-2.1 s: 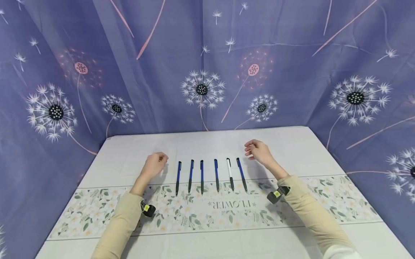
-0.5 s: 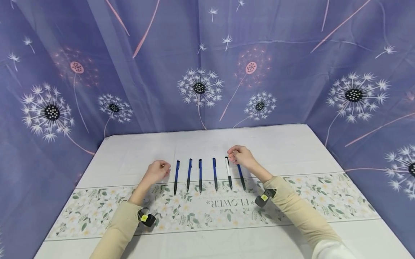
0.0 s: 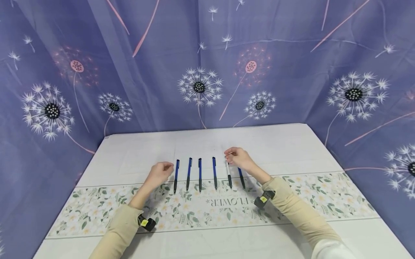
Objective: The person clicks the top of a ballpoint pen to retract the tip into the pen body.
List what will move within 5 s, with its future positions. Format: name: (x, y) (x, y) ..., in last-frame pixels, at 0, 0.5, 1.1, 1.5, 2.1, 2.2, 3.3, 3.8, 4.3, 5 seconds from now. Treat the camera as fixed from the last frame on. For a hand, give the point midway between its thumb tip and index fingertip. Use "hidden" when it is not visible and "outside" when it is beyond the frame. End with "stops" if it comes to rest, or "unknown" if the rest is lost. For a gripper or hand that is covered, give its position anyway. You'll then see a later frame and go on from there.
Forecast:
left hand: (175, 166) (176, 178) (179, 184) (177, 184) (176, 179) (176, 179) (176, 174) (179, 174) (181, 175) (184, 175)
right hand: (229, 155) (222, 159) (219, 160) (217, 160) (213, 161) (213, 160) (202, 159) (198, 158) (194, 159) (189, 158)

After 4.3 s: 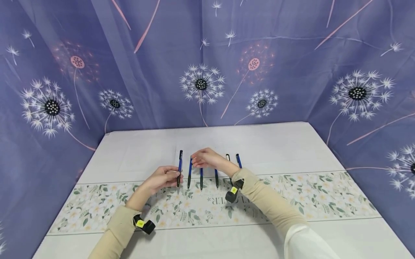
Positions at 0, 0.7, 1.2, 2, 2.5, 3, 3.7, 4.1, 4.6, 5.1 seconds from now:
blue ballpoint pen: (180, 169) (183, 170) (186, 170) (186, 171) (186, 172) stops
left hand: (182, 173) (185, 173) (188, 174) (190, 175) (191, 177) stops
right hand: (196, 157) (190, 157) (191, 155) (187, 155) stops

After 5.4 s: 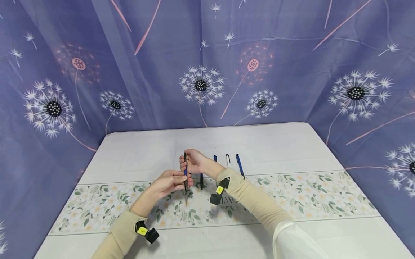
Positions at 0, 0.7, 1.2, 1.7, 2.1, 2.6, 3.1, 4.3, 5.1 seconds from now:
blue ballpoint pen: (185, 173) (184, 172) (181, 173) (180, 170) (177, 169) (175, 169) stops
left hand: (191, 177) (188, 177) (185, 176) (182, 174) (180, 172) (178, 172) (176, 172) (176, 174) (173, 171)
right hand: (186, 154) (184, 153) (179, 155) (180, 156) (181, 155) (179, 159) (178, 163) (179, 167) (181, 160)

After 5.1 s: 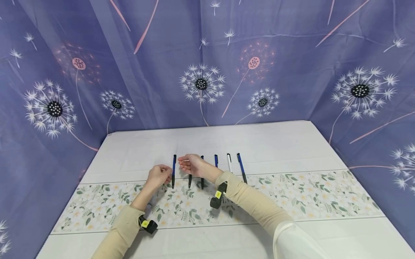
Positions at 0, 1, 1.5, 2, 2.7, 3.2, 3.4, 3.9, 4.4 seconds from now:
blue ballpoint pen: (191, 174) (191, 174) (191, 174) (191, 174) (191, 174) (191, 172) (191, 171) (191, 169) (188, 165)
left hand: (173, 170) (182, 169) (186, 170) (189, 172) (192, 174) (193, 180) (193, 180) (191, 175) (190, 171)
right hand: (182, 159) (190, 154) (193, 154) (194, 156) stops

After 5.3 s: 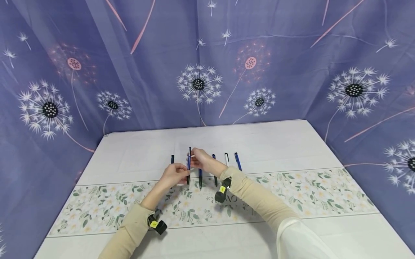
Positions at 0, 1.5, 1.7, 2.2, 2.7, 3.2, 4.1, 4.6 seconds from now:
left hand: (191, 172) (198, 175) (197, 174) (197, 175) (197, 176) stops

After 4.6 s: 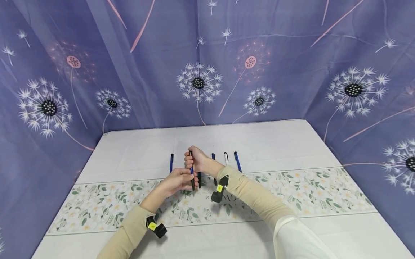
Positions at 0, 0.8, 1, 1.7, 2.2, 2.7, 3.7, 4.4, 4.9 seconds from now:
left hand: (198, 177) (194, 177) (193, 175) (192, 173) (191, 173) (190, 172) (189, 173) (187, 169) (190, 165)

